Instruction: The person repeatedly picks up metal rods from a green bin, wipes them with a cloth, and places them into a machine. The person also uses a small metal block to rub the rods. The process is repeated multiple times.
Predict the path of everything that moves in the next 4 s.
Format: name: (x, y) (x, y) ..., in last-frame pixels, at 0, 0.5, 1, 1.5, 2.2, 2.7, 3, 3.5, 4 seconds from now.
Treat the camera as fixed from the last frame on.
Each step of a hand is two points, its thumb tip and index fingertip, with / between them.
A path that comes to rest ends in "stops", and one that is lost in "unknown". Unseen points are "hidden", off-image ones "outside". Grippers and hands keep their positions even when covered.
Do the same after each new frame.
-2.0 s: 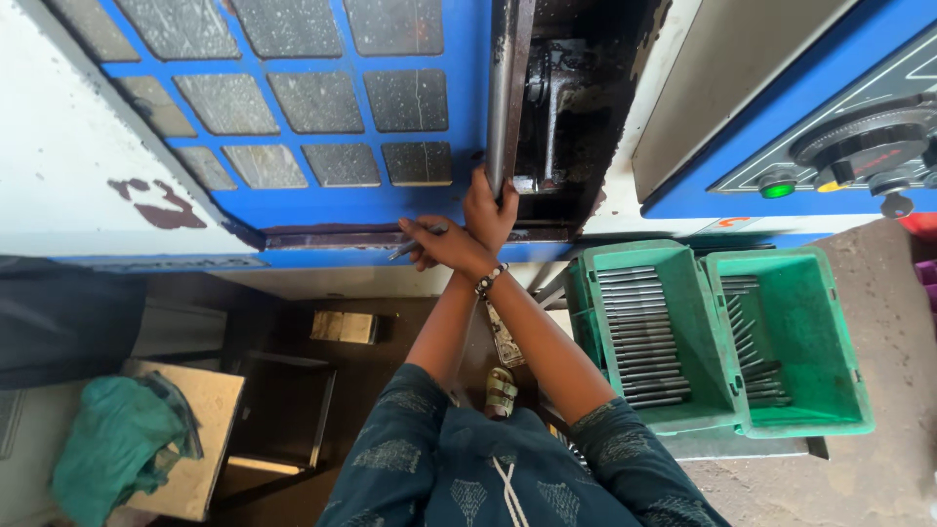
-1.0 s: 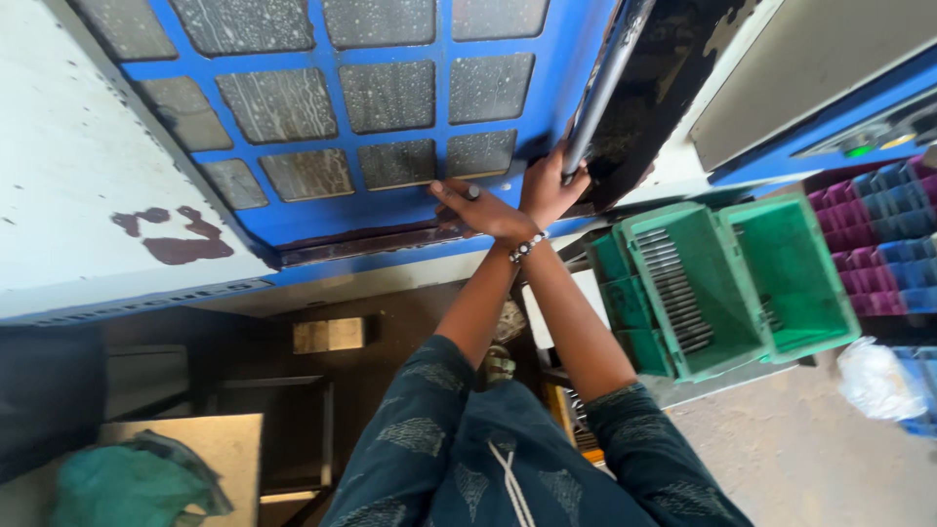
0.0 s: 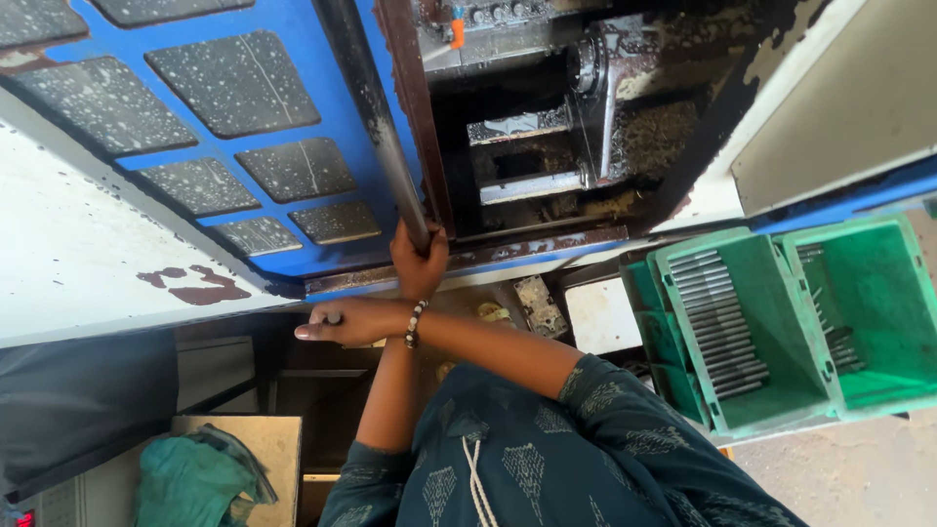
blue sliding machine door: (249, 139) (244, 142) (237, 174) (230, 186) (243, 194) (237, 199) (234, 212) (238, 199) (245, 193)
steel rod blank: (334, 318) (344, 329) (439, 229) (368, 143) (386, 136) (385, 137) (377, 146) (358, 101) (358, 100)
machined steel rod: hidden hidden (368, 106) (368, 106) (390, 108) (385, 113) (372, 116) (399, 164) (424, 174)
left hand: (440, 225)/(434, 219) (436, 239)/(428, 235) (366, 248)/(360, 247) (345, 253)/(335, 255) (342, 256)/(332, 254) (335, 261)/(328, 267) (331, 264)/(327, 272) (338, 264)/(334, 275) (349, 268)/(344, 275)
right hand: (292, 338)/(309, 339) (325, 311)/(299, 335) (418, 202)/(411, 229) (362, 69)/(354, 94) (409, 63)/(382, 94) (374, 85)/(369, 96) (349, 87)/(354, 119) (366, 145)/(388, 110) (390, 158)/(397, 115)

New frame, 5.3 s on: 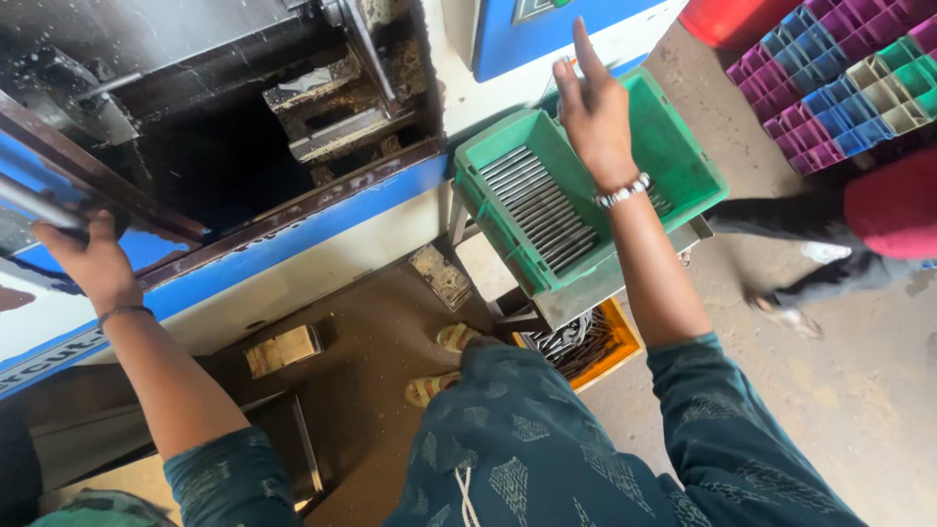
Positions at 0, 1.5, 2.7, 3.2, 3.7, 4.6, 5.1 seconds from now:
blue sliding machine door: (73, 212) (255, 164) stops
machined steel rod: hidden (462, 167) outside outside outside outside outside
left hand: (99, 196)/(37, 171) (431, 163)/(401, 108) outside outside outside outside outside
right hand: (558, 67)/(584, 17) (475, 160)/(451, 148) outside outside outside outside outside

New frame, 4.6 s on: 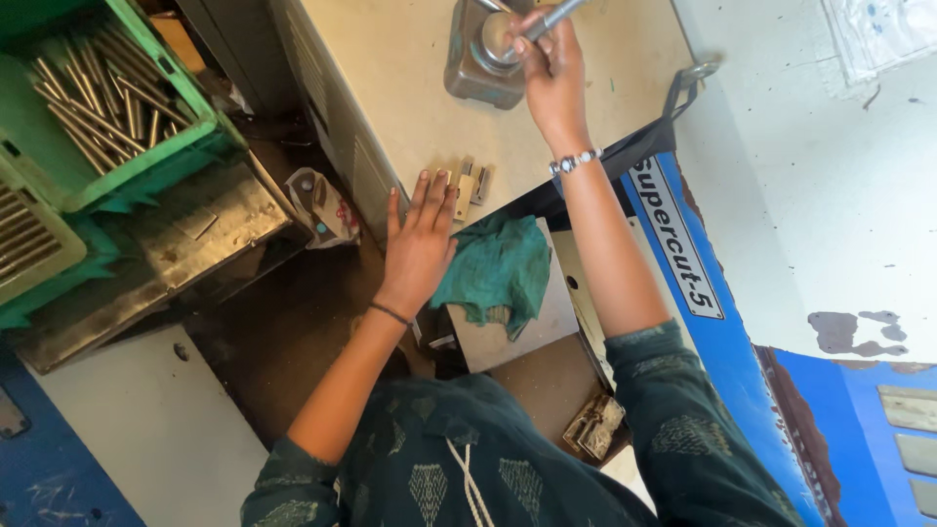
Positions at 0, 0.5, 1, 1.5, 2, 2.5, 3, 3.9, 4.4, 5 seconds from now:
machined steel rod: (545, 25) (519, 9) outside outside (445, 207) (459, 247) (526, 229) (490, 235) (483, 238) (485, 259)
slotted metal gauge block: (464, 192) (455, 201) (429, 202) (408, 210) (413, 221) (452, 233) (433, 188) (431, 150) stops
small slotted metal gauge block: (482, 184) (482, 184) (482, 184) (482, 184) (482, 184) (482, 184) (482, 184) (496, 226) (479, 247) (481, 269)
left hand: (453, 241)/(451, 188) (447, 240)/(444, 210) (423, 220)/(418, 195) (398, 210)/(397, 201) (419, 225)/(413, 206) (448, 239)/(455, 214) (414, 193)/(435, 166) (467, 230)/(470, 215) (449, 246)/(449, 234) (457, 266)/(458, 257)
right hand: (515, 34)/(524, 13) (496, 20)/outside (492, 9)/outside (494, 4)/outside (455, 217)/(442, 228) (465, 226)/(449, 248) (521, 206)/(515, 232) (498, 237)/(479, 243) (494, 246)/(471, 254) (496, 268)/(475, 280)

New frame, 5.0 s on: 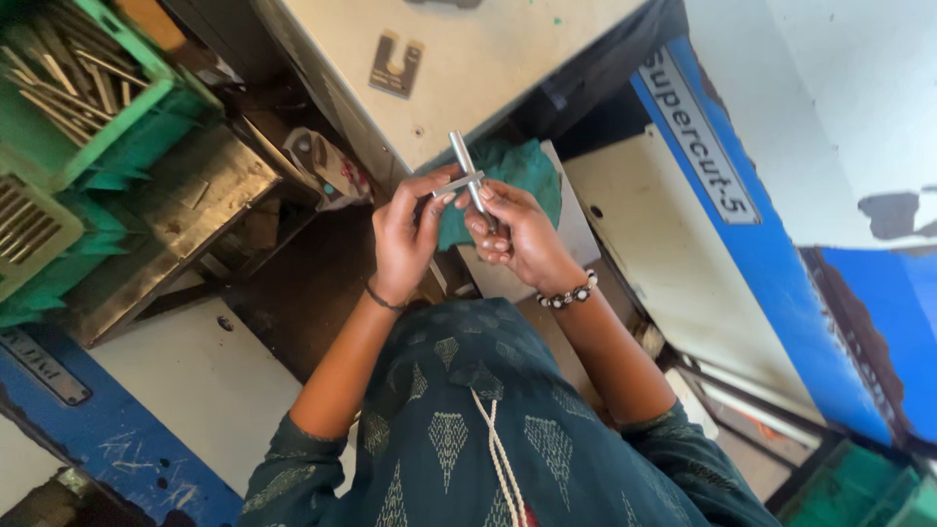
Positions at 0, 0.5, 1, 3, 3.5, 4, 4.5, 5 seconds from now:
machined steel rod: (473, 180) (613, 218) (669, 310) hidden hidden hidden hidden hidden
small slotted metal gauge block: (458, 184) (443, 175) (379, 120) hidden hidden hidden hidden hidden
grey cloth: hidden hidden (614, 478) (614, 478) (614, 478) (614, 478) (614, 478) (595, 478)
left hand: (444, 192)/(443, 181) (431, 183)/(432, 170) (379, 137)/(387, 98) (653, 432)/(660, 433) (653, 420)/(662, 421) (637, 423)/(643, 426) (598, 515)/(605, 514) unknown
right hand: (486, 188)/(466, 205) (603, 208)/(599, 243) (672, 305)/(648, 298) unknown

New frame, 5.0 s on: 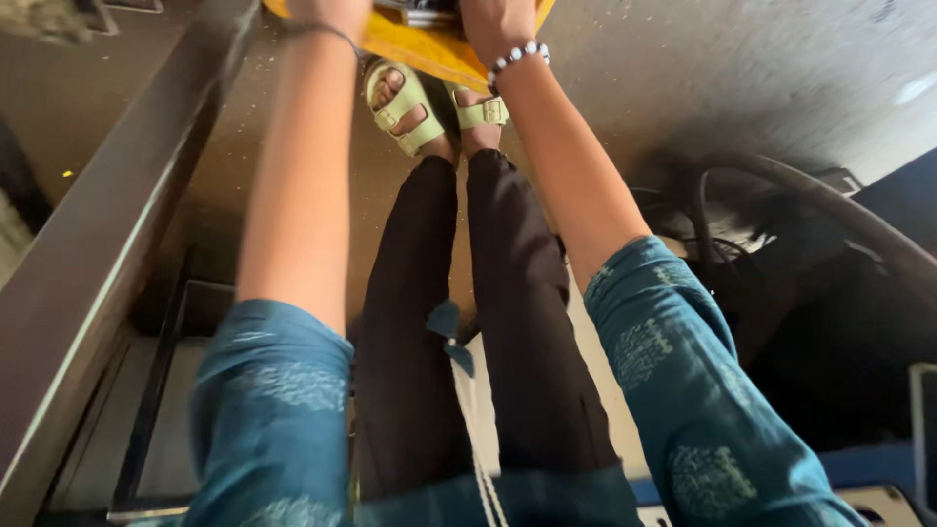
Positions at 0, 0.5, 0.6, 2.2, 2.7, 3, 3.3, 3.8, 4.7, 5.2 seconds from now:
grey cloth: (372, 24) (422, 46) (432, 51) (472, 148) (483, 117) (450, 79) (452, 88) (419, 74) (460, 109) (395, 161)
bunch of steel rods: hidden hidden hidden (561, 75) (551, 77) (545, 77) (537, 78) (524, 234) (544, 247) (534, 232)

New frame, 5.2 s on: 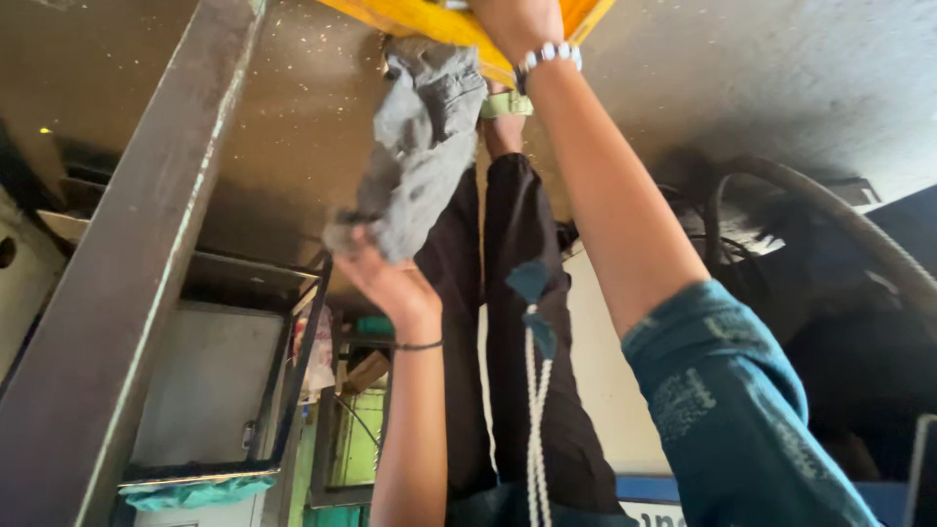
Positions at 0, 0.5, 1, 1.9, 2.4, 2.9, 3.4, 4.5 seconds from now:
grey cloth: (417, 146) (423, 126) (474, 86) (543, 146) (515, 144) (522, 122) (502, 77) (499, 225)
bunch of steel rods: (570, 247) (562, 232) (552, 215) (628, 117) (615, 125) (604, 132) (606, 277) (604, 134)
left hand: (362, 236)/(352, 221) (387, 189)/(403, 174) (403, 68)/(391, 63) (563, 261)/(555, 209) (524, 195)/(501, 152) (488, 142)/(520, 130) (421, 100)/(451, 81) (523, 304)/(512, 282)

